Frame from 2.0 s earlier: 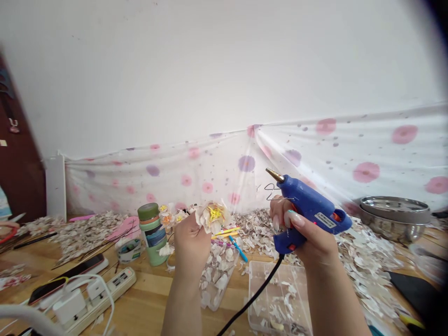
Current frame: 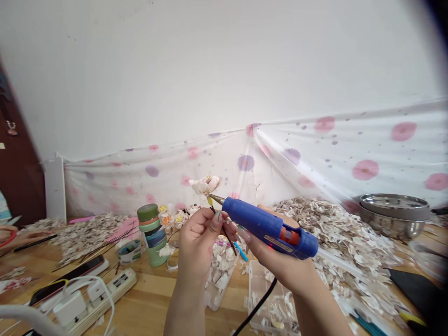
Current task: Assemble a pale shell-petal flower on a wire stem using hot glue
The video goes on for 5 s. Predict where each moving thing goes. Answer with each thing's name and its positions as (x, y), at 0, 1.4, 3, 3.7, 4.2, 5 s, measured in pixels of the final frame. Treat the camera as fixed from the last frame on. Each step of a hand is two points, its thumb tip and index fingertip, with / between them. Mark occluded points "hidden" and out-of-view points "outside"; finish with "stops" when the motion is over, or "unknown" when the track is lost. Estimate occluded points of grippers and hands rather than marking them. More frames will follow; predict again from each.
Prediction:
pale shell-petal flower on a wire stem: (206, 189) (209, 186) (142, 193) (131, 193) (171, 188) (218, 192)
pale shell petal: hidden hidden hidden hidden (217, 234) (243, 212)
left hand: (222, 213)/(224, 222) (224, 212)/(226, 221) (165, 228)/(171, 238) (149, 227)/(159, 230) (183, 218)/(187, 224) (219, 218)/(221, 227)

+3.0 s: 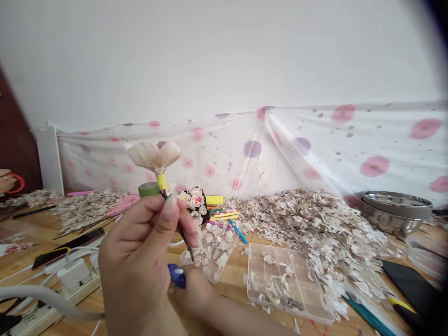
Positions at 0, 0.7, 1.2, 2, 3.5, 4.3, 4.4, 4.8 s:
pale shell-petal flower on a wire stem: (155, 159) (142, 159) (185, 160) (233, 171) (242, 199) stops
pale shell petal: hidden hidden (221, 217) (259, 194) (249, 198) hidden hidden hidden
left hand: (181, 202)/(187, 213) (162, 200)/(173, 204) (198, 194)/(201, 201) (234, 198)/(234, 208) (218, 213)/(224, 220) (219, 211)/(224, 219) (220, 211)/(224, 220) (219, 211)/(223, 215)

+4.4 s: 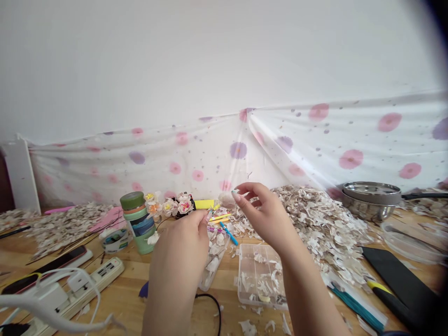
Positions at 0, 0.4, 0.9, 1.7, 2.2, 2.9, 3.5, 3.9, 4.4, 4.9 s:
pale shell-petal flower on a wire stem: (225, 200) (223, 200) (220, 200) (224, 196) (225, 192) (233, 229) (196, 238) (211, 172) (226, 175) (230, 174)
left hand: (200, 217)/(207, 225) (200, 217)/(206, 220) (198, 218)/(204, 222) (199, 217)/(205, 223) (214, 202)/(214, 214) (225, 218)/(225, 228) (220, 221)/(209, 238) (224, 203)/(213, 219) (235, 206)/(227, 223) (234, 209)/(230, 226)
right hand: (235, 195)/(235, 192) (225, 196)/(232, 192) (222, 199)/(227, 195) (252, 187)/(242, 187) (298, 179)/(284, 193) (260, 189)/(245, 194) (276, 194)/(257, 184) (239, 196)/(227, 189) (246, 194)/(237, 180) (251, 193)/(241, 180)

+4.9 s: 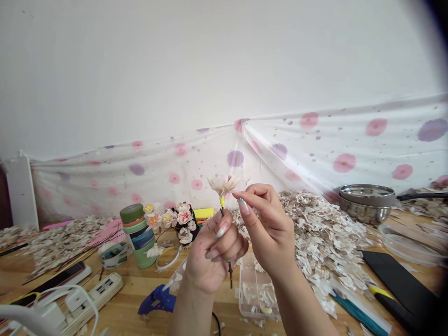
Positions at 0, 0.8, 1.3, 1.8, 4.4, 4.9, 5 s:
pale shell-petal flower on a wire stem: (223, 188) (222, 189) (187, 210) (203, 224) hidden (153, 223) (164, 226)
left hand: (227, 220)/(223, 236) (232, 228)/(218, 243) (222, 224)/(213, 240) (197, 223)/(200, 229) unknown
right hand: (243, 204)/(232, 193) (244, 207)/(233, 198) (268, 210)/(261, 204) (299, 196)/(310, 211) (203, 260)/(205, 252) (207, 223)/(213, 224) (211, 216)/(219, 216)

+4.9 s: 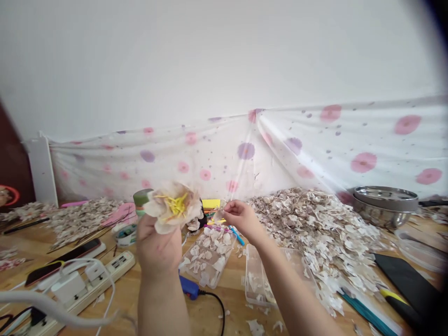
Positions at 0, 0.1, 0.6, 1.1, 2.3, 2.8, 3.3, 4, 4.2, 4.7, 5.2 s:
pale shell-petal flower on a wire stem: (174, 206) (184, 210) (206, 226) (208, 212) (176, 202) (179, 204) (186, 172) (199, 173) (201, 172) (209, 175) (209, 175)
blue hot glue gun: (188, 287) (188, 287) (188, 287) (188, 287) hidden (214, 215) (269, 185) (237, 213) (237, 210) stops
pale shell petal: (220, 215) (226, 207) (232, 231) (223, 313) hidden hidden hidden hidden hidden hidden hidden
left hand: (183, 209)/(167, 208) (186, 205)/(178, 208) (203, 212)/(209, 216) (200, 207)/(203, 204) (183, 205)/(172, 199) (183, 206)/(178, 199) (197, 188)/(192, 196) (201, 187)/(204, 199) (202, 188)/(207, 196) (209, 188)/(212, 198) (209, 189)/(211, 198)
right hand: (218, 212)/(224, 213) (225, 206)/(232, 206) (239, 227)/(238, 226) (227, 304)/(227, 305) unknown

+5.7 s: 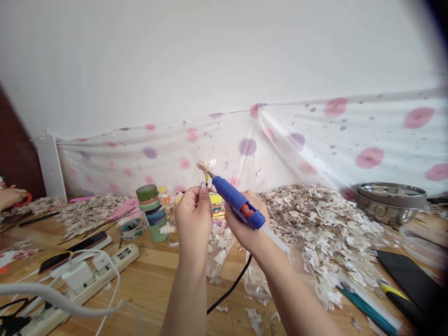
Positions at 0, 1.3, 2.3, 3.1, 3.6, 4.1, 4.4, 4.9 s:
pale shell-petal flower on a wire stem: (206, 169) (198, 167) (142, 166) (115, 172) (124, 170) (128, 169) (141, 167) (185, 169)
blue hot glue gun: (237, 203) (233, 201) (176, 278) (190, 284) stops
left hand: (206, 184)/(210, 192) (200, 183)/(202, 190) (149, 188)/(157, 196) (125, 192)/(134, 203) (134, 189)/(143, 202) (138, 185)/(147, 199) (150, 186)/(156, 198) (181, 189)/(186, 201)
right hand: (228, 208)/(238, 217) (226, 206)/(235, 216) (168, 300)/(175, 284) (198, 245)/(199, 241) (203, 235)/(203, 230) (208, 262)/(204, 262) (204, 236)/(204, 236) (216, 251)/(212, 251)

